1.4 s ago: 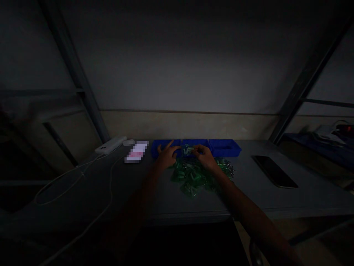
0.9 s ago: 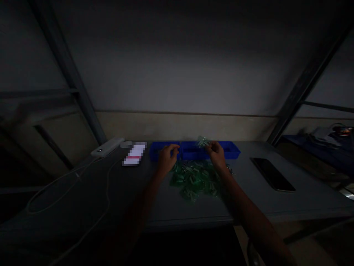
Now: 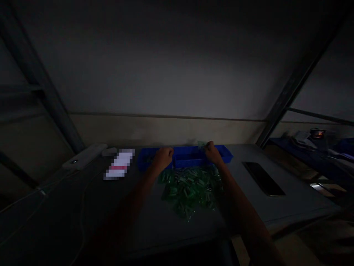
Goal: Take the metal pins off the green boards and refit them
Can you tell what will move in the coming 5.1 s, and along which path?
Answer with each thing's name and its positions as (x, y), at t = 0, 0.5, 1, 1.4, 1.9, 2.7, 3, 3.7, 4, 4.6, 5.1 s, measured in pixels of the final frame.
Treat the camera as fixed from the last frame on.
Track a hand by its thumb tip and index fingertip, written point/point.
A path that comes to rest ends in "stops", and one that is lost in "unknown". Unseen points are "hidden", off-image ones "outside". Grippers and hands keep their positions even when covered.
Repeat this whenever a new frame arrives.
green board with metal pins: (202, 146) (201, 146) (201, 145) (202, 146) (201, 147) (185, 156) (188, 153) (188, 156) (185, 155) (185, 158) (187, 161)
left hand: (172, 153)/(175, 154) (173, 156)/(175, 154) (175, 156)/(175, 153) (176, 158)/(177, 158) (175, 158)/(177, 161) (179, 159)/(185, 153) (181, 161)/(187, 157) (185, 163)/(188, 159) (178, 152)/(184, 159) (178, 155)/(180, 158) (185, 176)/(182, 177)
right hand: (205, 147)/(206, 147) (205, 147)/(207, 148) (205, 147)/(207, 148) (205, 148)/(207, 149) (205, 148)/(206, 149) (186, 159)/(184, 160) (191, 156)/(187, 154) (190, 155)/(188, 162) (190, 159)/(185, 155) (190, 160)/(185, 156) (188, 159)/(185, 159)

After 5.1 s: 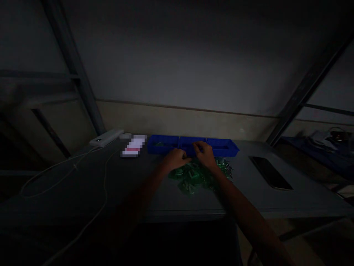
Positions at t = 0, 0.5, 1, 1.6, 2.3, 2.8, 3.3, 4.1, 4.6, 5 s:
left hand: (190, 160)/(187, 161) (185, 148)/(184, 147) (184, 143)/(185, 146) (184, 143)/(186, 145) (191, 145)/(191, 141) (191, 146)/(187, 149) (188, 142)/(186, 145) (187, 144)/(186, 145) (185, 149)/(188, 150) (183, 152)/(190, 151)
right hand: (194, 145)/(191, 145) (192, 145)/(191, 145) (195, 142)/(195, 146) (193, 144)/(193, 143) (194, 143)/(194, 144) (193, 143)/(193, 144) (194, 142)/(193, 145) (193, 146)/(193, 143) (192, 153)/(190, 145) (195, 153)/(192, 145)

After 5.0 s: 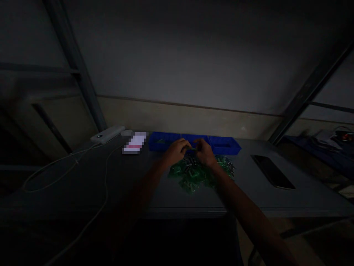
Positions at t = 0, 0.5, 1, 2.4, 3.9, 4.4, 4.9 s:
green board with metal pins: (192, 149) (192, 146) (191, 143) (189, 142) (188, 143) (188, 145) (188, 141)
left hand: (184, 149)/(191, 149) (184, 149)/(192, 148) (181, 146)/(188, 141) (186, 141)/(186, 139) (186, 144)/(187, 140) (184, 139)/(183, 143) (185, 140)/(184, 135)
right hand: (196, 150)/(193, 143) (199, 149)/(196, 147) (197, 145)/(194, 145) (192, 144)/(197, 149) (193, 145)/(192, 137) (194, 146)/(188, 143) (194, 140)/(194, 143)

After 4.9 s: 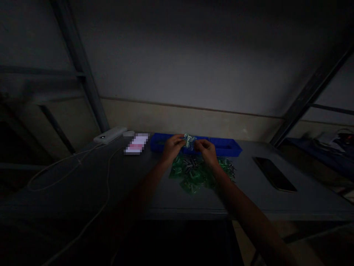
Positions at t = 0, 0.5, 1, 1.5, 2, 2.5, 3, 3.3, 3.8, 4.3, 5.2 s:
green board with metal pins: (189, 142) (191, 144) (191, 142) (191, 143) (189, 138) (192, 148) (188, 143) (169, 133) (170, 139) stops
green board with metal pins: hidden hidden hidden hidden hidden hidden hidden hidden (196, 158) (196, 152) (193, 143)
left hand: (186, 142)/(185, 137) (186, 145)/(187, 143) (184, 143)/(186, 138) (184, 135)/(187, 146) (187, 141)/(186, 140) (186, 146)/(191, 148) (187, 142)/(185, 144) (171, 130)/(177, 135) (193, 155)/(194, 155) (195, 151)/(195, 150) (189, 145)/(188, 137)
right hand: (195, 141)/(195, 144) (196, 147)/(195, 147) (196, 144)/(197, 139) (198, 144)/(195, 143) (196, 142)/(195, 147) (197, 141)/(197, 146) (197, 141)/(197, 138) (202, 137)/(201, 138) (201, 165)/(199, 159) (199, 148)/(197, 151) (198, 141)/(196, 152)

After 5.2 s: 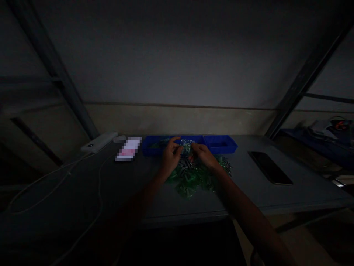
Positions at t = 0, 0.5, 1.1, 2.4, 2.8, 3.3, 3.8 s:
left hand: (183, 147)/(181, 139) (186, 148)/(183, 145) (185, 149)/(185, 149) (186, 150)/(189, 148) (182, 147)/(180, 144) (187, 147)/(180, 137) (185, 146)/(181, 138)

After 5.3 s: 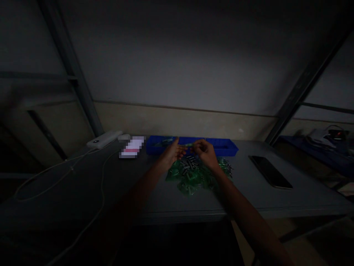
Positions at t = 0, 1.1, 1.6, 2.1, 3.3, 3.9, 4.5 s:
green board with metal pins: (188, 147) (186, 146) (180, 140) (168, 142) stops
green board with metal pins: hidden hidden hidden hidden (198, 159) (191, 149) (192, 145)
left hand: (179, 136)/(185, 149) (178, 138)/(181, 150) (179, 142)/(177, 143) (166, 137)/(161, 133) (195, 168)/(198, 167) (190, 152)/(191, 149) (188, 149)/(190, 151)
right hand: (194, 146)/(194, 145) (193, 147)/(189, 145) (196, 147)/(191, 143) (201, 143)/(198, 143) (202, 157)/(199, 157) (193, 150)/(193, 149) (192, 149)/(192, 151)

